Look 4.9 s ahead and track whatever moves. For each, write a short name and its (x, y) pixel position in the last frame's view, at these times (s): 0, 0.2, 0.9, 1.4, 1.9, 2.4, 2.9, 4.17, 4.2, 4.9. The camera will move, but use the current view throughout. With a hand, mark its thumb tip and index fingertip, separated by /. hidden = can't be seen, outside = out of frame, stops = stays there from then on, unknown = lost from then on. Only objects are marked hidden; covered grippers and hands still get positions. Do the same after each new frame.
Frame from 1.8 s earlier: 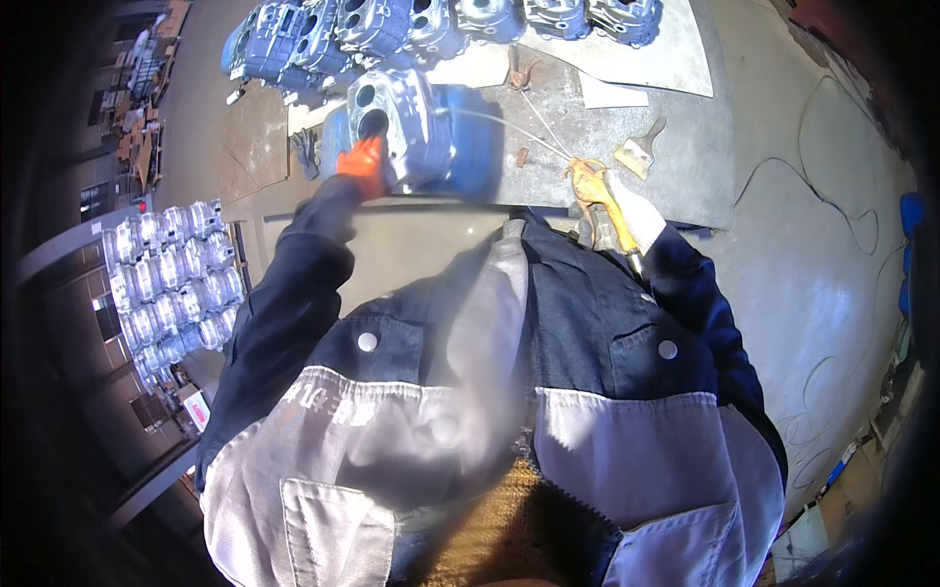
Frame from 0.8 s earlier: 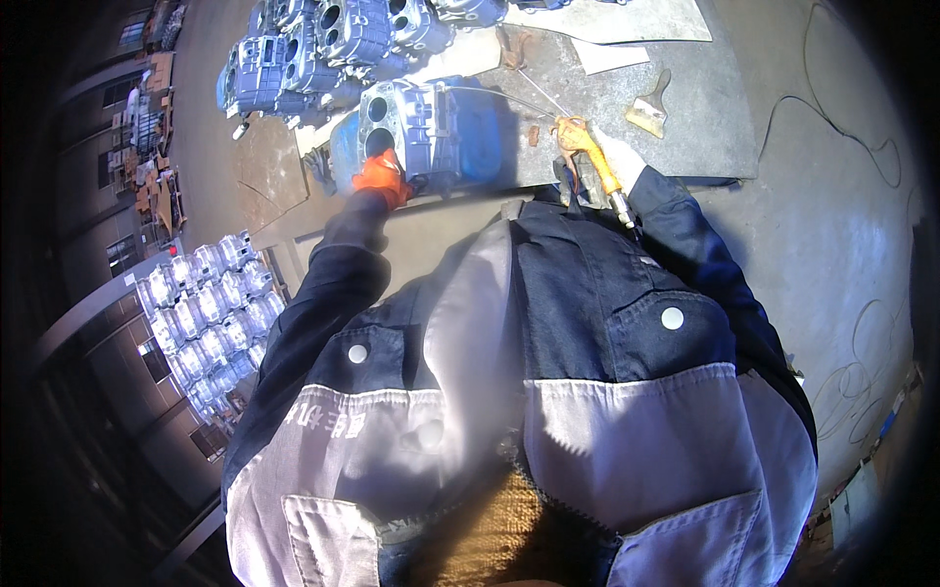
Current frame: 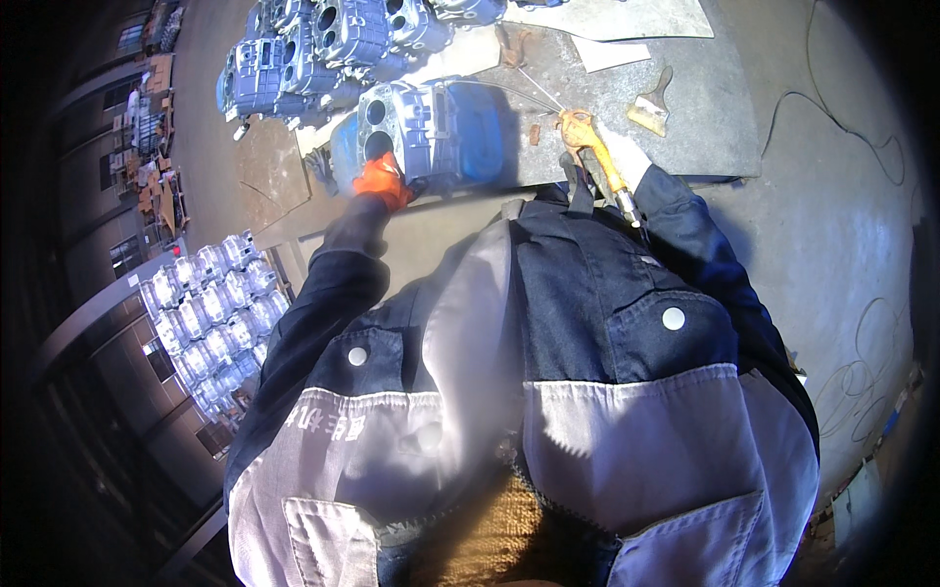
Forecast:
orange air blow gun: (579, 131) (579, 134) (575, 133) (578, 135) (572, 132) (584, 148) (591, 144) (591, 161) (591, 161) (575, 130)
right hand: (595, 120)/(574, 123) (592, 122)/(567, 124) (587, 122)/(565, 128) (591, 124)/(570, 126) (586, 122)/(563, 124) (600, 133)/(580, 149) (597, 131)/(579, 148) (601, 142)/(578, 160) (600, 142)/(577, 160) (593, 116)/(566, 123)

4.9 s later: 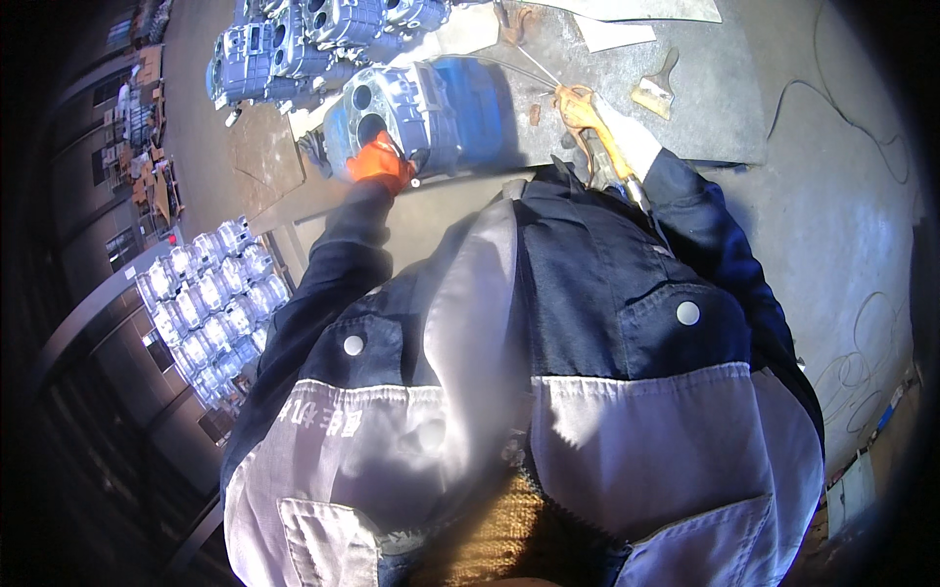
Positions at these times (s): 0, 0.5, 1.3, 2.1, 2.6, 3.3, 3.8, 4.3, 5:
silver cast metal housing: (394, 120) (388, 125) (385, 123) (359, 124) (363, 126) (356, 126) stops
orange air blow gun: (579, 112) (613, 129) (570, 85) (529, 57) (576, 121) (562, 123) (559, 122) (569, 130) (564, 130)
left hand: (415, 161)/(383, 141) (394, 165)/(380, 139) (396, 151)/(384, 129) (396, 134)/(396, 126) (405, 137)/(406, 131) (391, 142)/(394, 134) stops
right hand: (597, 98)/(569, 104) (624, 123)/(608, 130) (589, 73)/(558, 82) (545, 44)/(516, 44) (589, 113)/(565, 132) (577, 105)/(554, 110) (575, 103)/(552, 113) (584, 123)/(566, 129) (578, 116)/(554, 125)

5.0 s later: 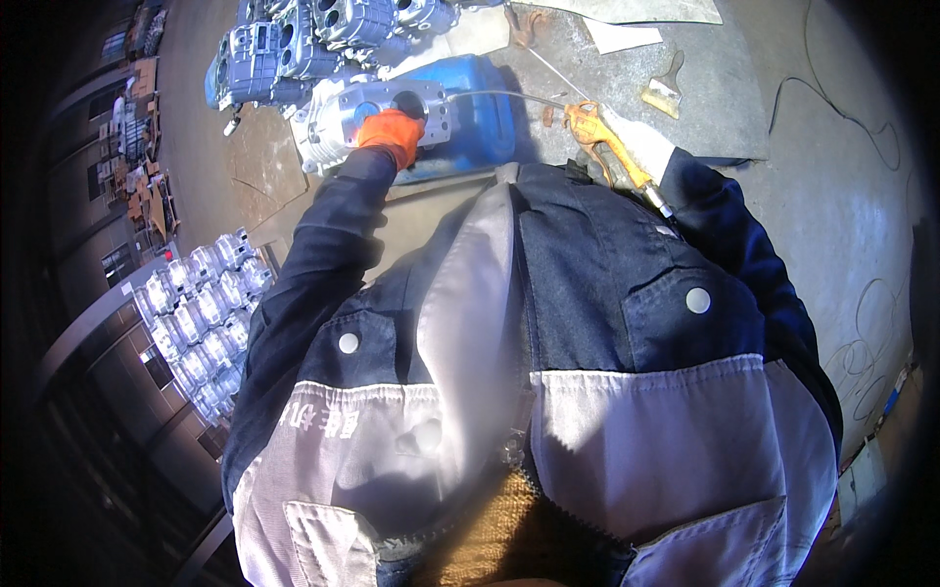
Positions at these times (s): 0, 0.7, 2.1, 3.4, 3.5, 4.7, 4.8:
silver cast metal housing: (372, 122) (371, 122) (371, 121) (400, 128) stops
orange air blow gun: (589, 126) (592, 128) (598, 137) (485, 129) (481, 102) (554, 138) (552, 138)
left hand: (407, 146)/(413, 131) (405, 145)/(413, 130) (407, 145)/(414, 130) (355, 171)/(347, 158) (365, 173)/(356, 163) (378, 161)/(361, 153) (379, 161)/(362, 154)
right hand: (604, 112)/(579, 121) (606, 116)/(585, 125) (617, 117)/(589, 131) (476, 124)/(506, 142) (475, 114)/(510, 133) (561, 113)/(551, 146) (559, 109)/(551, 146)

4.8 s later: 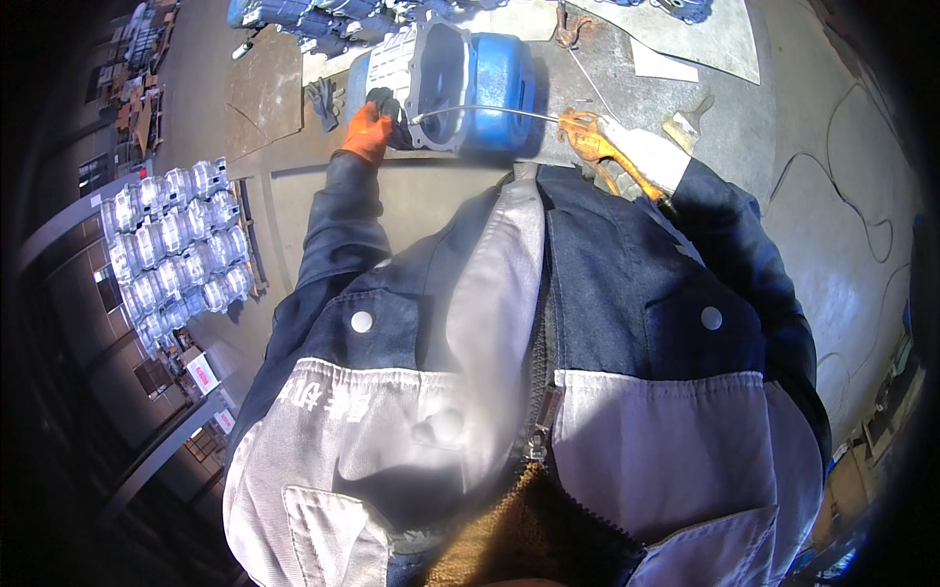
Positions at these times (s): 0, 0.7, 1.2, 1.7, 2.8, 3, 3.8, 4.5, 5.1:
silver cast metal housing: (419, 85) (422, 86) (352, 101) (364, 100) (368, 104) (380, 102) (404, 218) (507, 440) (511, 415)
orange air blow gun: (586, 136) (596, 128) (595, 61) (510, 50) (499, 63) (569, 32) (582, 47) (425, 234) (391, 319)
left hand: (390, 115)/(372, 104) (428, 118)/(386, 98) (389, 128)/(360, 110) (377, 108)/(371, 99) (362, 105)/(376, 102) (399, 101)/(394, 100) (420, 242)/(417, 234) (515, 434)/(513, 432) (515, 415)/(520, 418)
right hand: (604, 111)/(580, 144) (601, 123)/(617, 144) (602, 46)/(579, 56) (515, 34)/(527, 65) (509, 65)/(517, 60) (569, 20)/(569, 31) (576, 46)/(576, 59) (386, 236)/(406, 231) (372, 322)/(393, 310)

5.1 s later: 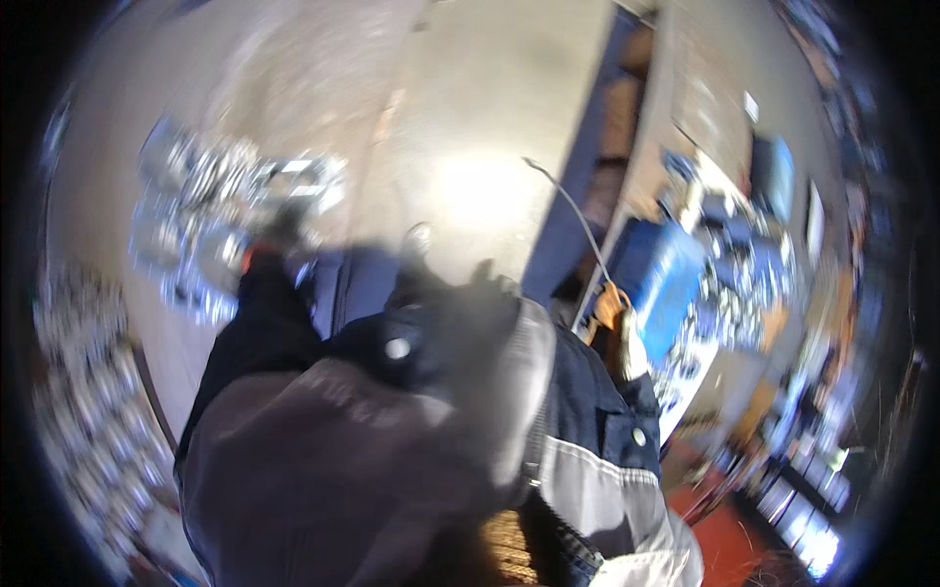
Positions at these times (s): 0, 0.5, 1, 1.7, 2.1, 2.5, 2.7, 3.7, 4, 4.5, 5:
orange air blow gun: (611, 305) (618, 376) (576, 419) (542, 423) (547, 416) (570, 429) (567, 431) (525, 530) (558, 545) (642, 540) (621, 540)
silver cast metal housing: (723, 311) (723, 311) (723, 311) (719, 304) (708, 297) (690, 327) (673, 333) hidden hidden hidden hidden
left hand: (274, 251)/(267, 255) (409, 139)/(403, 129) (648, 256)/(659, 243) (712, 313)/(725, 305) (702, 304)/(714, 295) (700, 313)/(702, 318) (684, 304)/(685, 309) (539, 531)/(527, 530) (550, 545)/(549, 546) (634, 542)/(643, 538) (615, 542)/(626, 540)
right hand: (631, 304)/(603, 289) (619, 390)/(608, 367) (565, 426)/(567, 406) (537, 420)/(541, 414) (545, 409)/(544, 402) (566, 427)/(570, 418) (564, 431)/(564, 421) (520, 536)/(518, 524) outside/(502, 585) outside outside

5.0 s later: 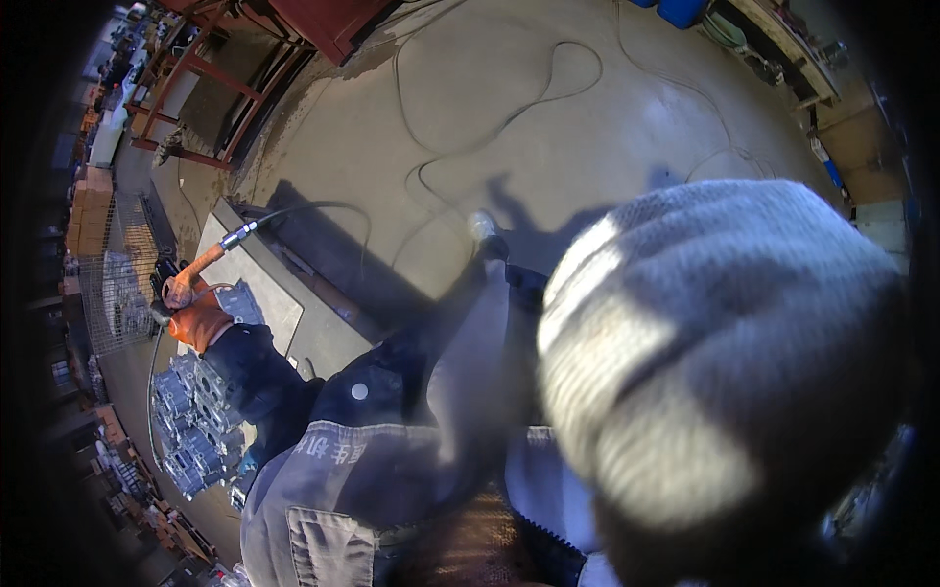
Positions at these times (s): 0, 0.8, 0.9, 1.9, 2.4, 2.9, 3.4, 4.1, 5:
orange air blow gun: (182, 285) (270, 83) (272, 83) (272, 75) (282, 29) (298, 23) (324, 2) (399, 109) (402, 420)
left hand: (189, 274)/(175, 283) (273, 81)/(264, 81) (276, 81)/(265, 80) (268, 69)/(260, 81) (272, 24)/(270, 33) (285, 21)/(281, 34) (318, 2)/(302, 14) (554, 57)/(528, 97) (645, 311)/(649, 309)

